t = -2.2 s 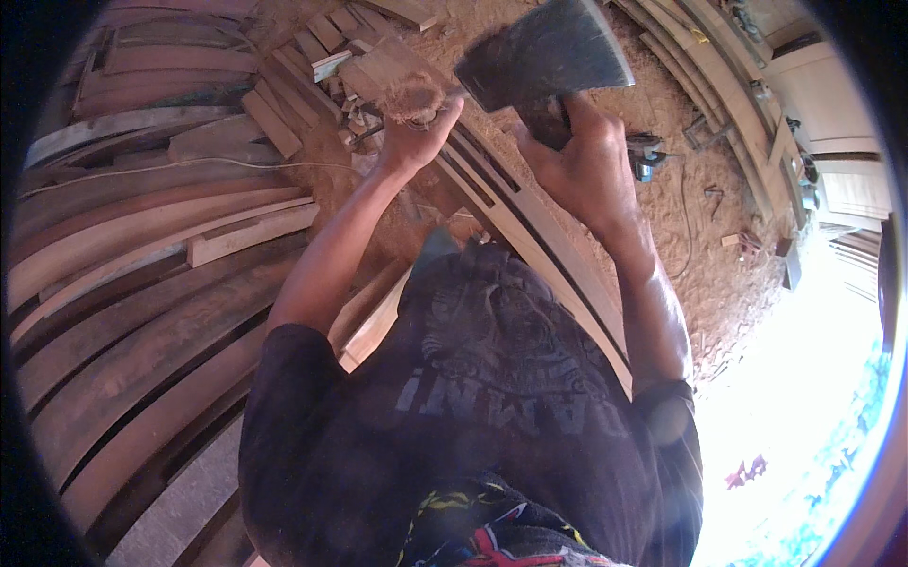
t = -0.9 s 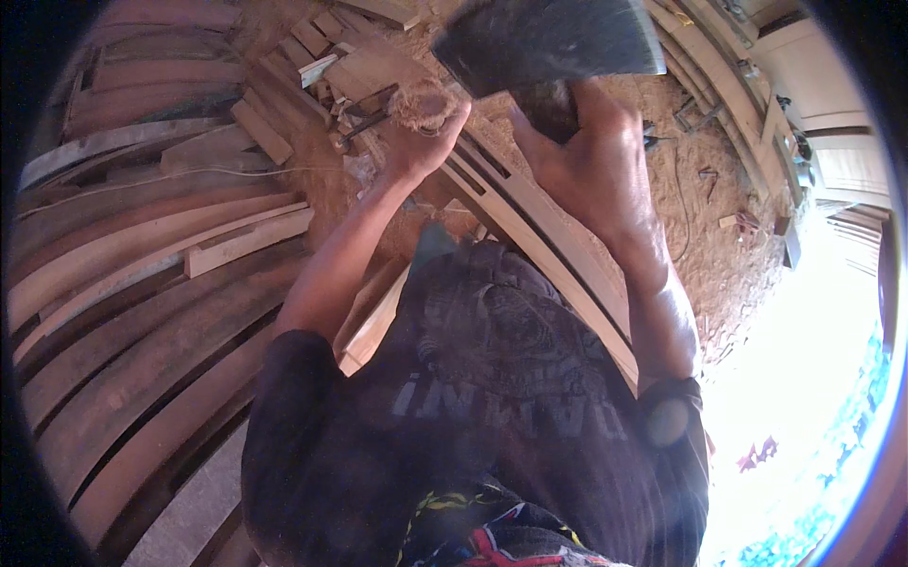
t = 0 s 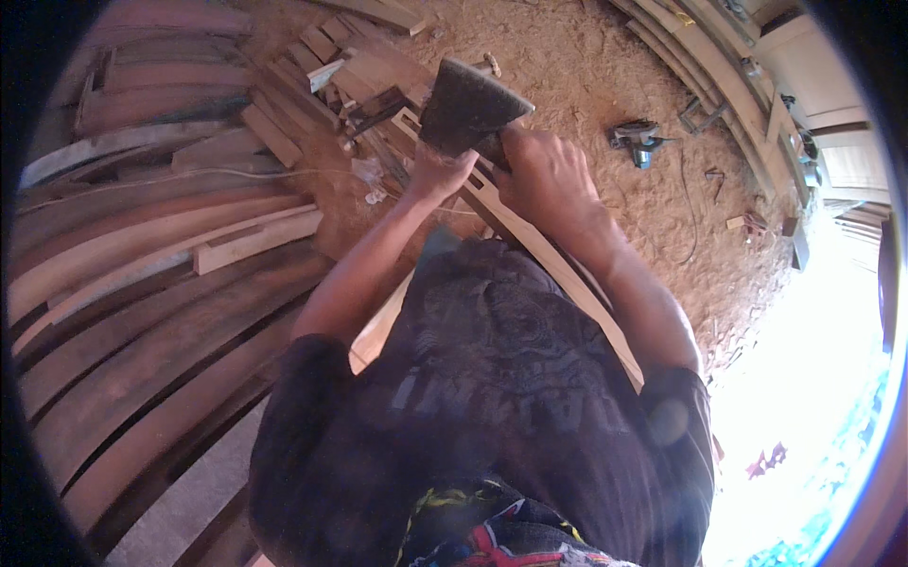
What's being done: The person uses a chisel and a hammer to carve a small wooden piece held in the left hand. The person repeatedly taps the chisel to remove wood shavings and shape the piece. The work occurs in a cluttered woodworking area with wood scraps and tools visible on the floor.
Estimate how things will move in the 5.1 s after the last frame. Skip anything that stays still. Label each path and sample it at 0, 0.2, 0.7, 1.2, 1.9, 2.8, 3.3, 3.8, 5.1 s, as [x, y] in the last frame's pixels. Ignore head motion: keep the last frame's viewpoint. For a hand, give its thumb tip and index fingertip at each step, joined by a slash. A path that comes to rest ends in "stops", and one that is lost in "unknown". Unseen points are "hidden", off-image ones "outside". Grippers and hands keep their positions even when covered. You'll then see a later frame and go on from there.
steel hatchet with dark handle: [474, 116] [545, 146] [563, 227] [580, 228] [585, 233] [603, 194] [546, 62] [522, 86] [472, 126]
chisel with frayed wooden handle: [438, 131] [441, 135] [309, 63] [341, 113] [376, 62] [414, 87] [415, 102] [419, 95] hidden
try square with metal blade: [389, 139] [389, 139] [389, 139] [387, 153] [393, 84] [346, 102] stops
left hand: [478, 148]/[469, 130] [476, 128]/[460, 122] [360, 55]/[344, 68] [366, 129]/[357, 122] [387, 71]/[373, 69] [460, 87]/[448, 98] [454, 107]/[448, 98] [457, 104]/[452, 105] [480, 146]/[477, 131]
right hand: [500, 166]/[516, 152] [534, 192]/[543, 171] [544, 258]/[558, 237] [555, 258]/[567, 252] [554, 263]/[565, 261] [553, 212]/[577, 220] [489, 118]/[506, 113] [504, 134]/[526, 125] [487, 166]/[513, 153]

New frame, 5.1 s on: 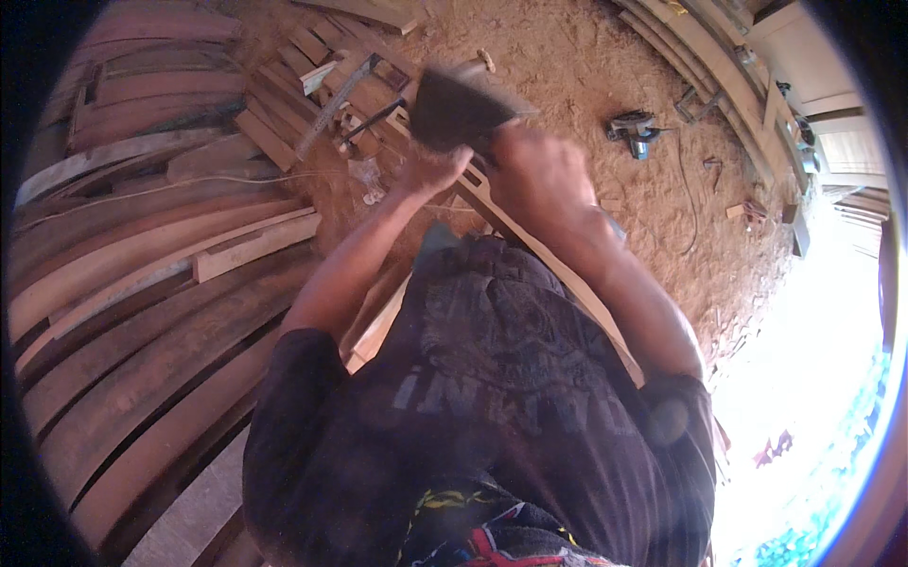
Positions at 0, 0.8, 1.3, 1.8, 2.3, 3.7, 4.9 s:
steel hatchet with dark handle: [465, 116] [578, 249] [585, 250] [617, 202] [611, 163] [468, 76] [605, 55]
chisel with frayed wooden handle: hidden [330, 170] [293, 222] [363, 44] [404, 42] hidden [449, 97]
left hand: [475, 137]/[471, 122] [342, 128]/[329, 149] [291, 184]/[288, 204] [414, 24]/[394, 55] [450, 33]/[435, 54] [471, 103]/[471, 88] [495, 95]/[484, 100]
right hand: [482, 156]/[509, 142] [561, 279]/[573, 265] [565, 287]/[578, 276] [560, 217]/[583, 227] [566, 188]/[590, 198] [503, 115]/[513, 106] [551, 95]/[576, 90]

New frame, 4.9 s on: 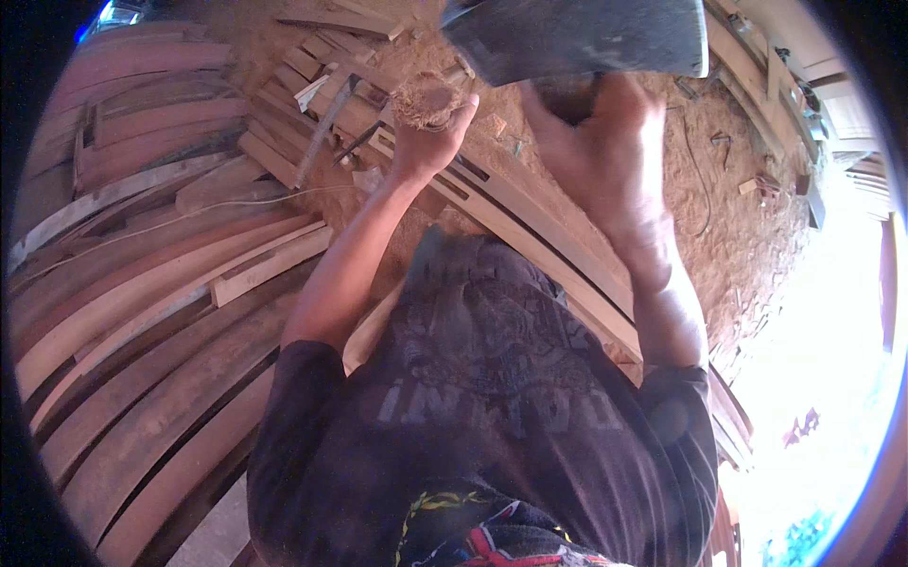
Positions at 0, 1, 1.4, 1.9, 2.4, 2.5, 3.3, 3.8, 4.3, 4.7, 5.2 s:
steel hatchet with dark handle: [575, 50] [461, 102] [469, 103] [585, 125] [623, 62] [550, 67] [509, 119] [494, 131] [587, 151] [558, 118] [391, 42]
chisel with frayed wooden handle: [428, 108] [432, 138] [448, 137] [413, 121] [443, 124] [449, 139] [454, 153] [456, 161] [352, 80] [381, 87] [375, 99]
left hand: [474, 100]/[464, 106] [478, 113]/[476, 104] [485, 125]/[479, 118] [468, 116]/[457, 129] [491, 114]/[477, 132] [496, 124]/[491, 120] [504, 139]/[511, 123] [510, 148]/[508, 135] [390, 42]/[375, 75] [426, 68]/[417, 96] [423, 83]/[417, 80]
right hand: [520, 102]/[548, 92] [502, 116]/[504, 106] [502, 125]/[516, 117] [546, 161]/[567, 159] [544, 113]/[570, 99] [532, 136]/[545, 120] [530, 154]/[551, 139] [519, 167]/[533, 152] [562, 193]/[581, 174] [542, 157]/[561, 144] [446, 84]/[448, 65]

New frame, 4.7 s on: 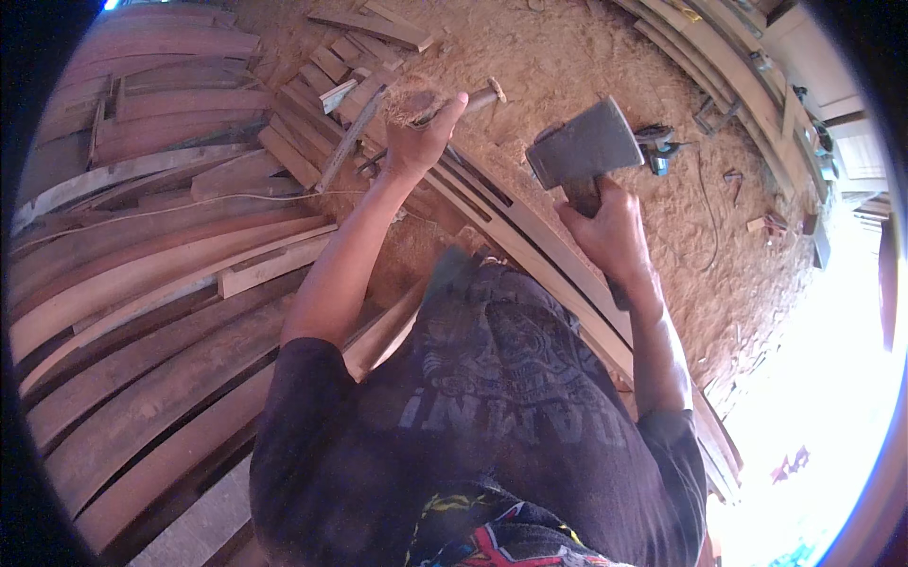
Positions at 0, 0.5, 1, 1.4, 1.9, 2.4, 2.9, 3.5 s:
steel hatchet with dark handle: [583, 159] [433, 69] [451, 84] [573, 51] [574, 80] [449, 82] [450, 93] [636, 172]
chisel with frayed wooden handle: [414, 109] [407, 119] [422, 130] [403, 104] [416, 118] [418, 129] [463, 159] [522, 203]
left hand: [461, 95]/[449, 121] [455, 109]/[450, 105] [477, 121]/[468, 93] [435, 71]/[427, 93] [461, 100]/[451, 123] [465, 99]/[461, 98] [469, 112]/[462, 96] [544, 200]/[530, 181]
right hand: [565, 197]/[583, 184] [483, 118]/[486, 99] [499, 128]/[508, 107] [518, 100]/[556, 92] [535, 127]/[566, 125] [495, 132]/[509, 117] [499, 129]/[502, 111] [599, 203]/[618, 200]

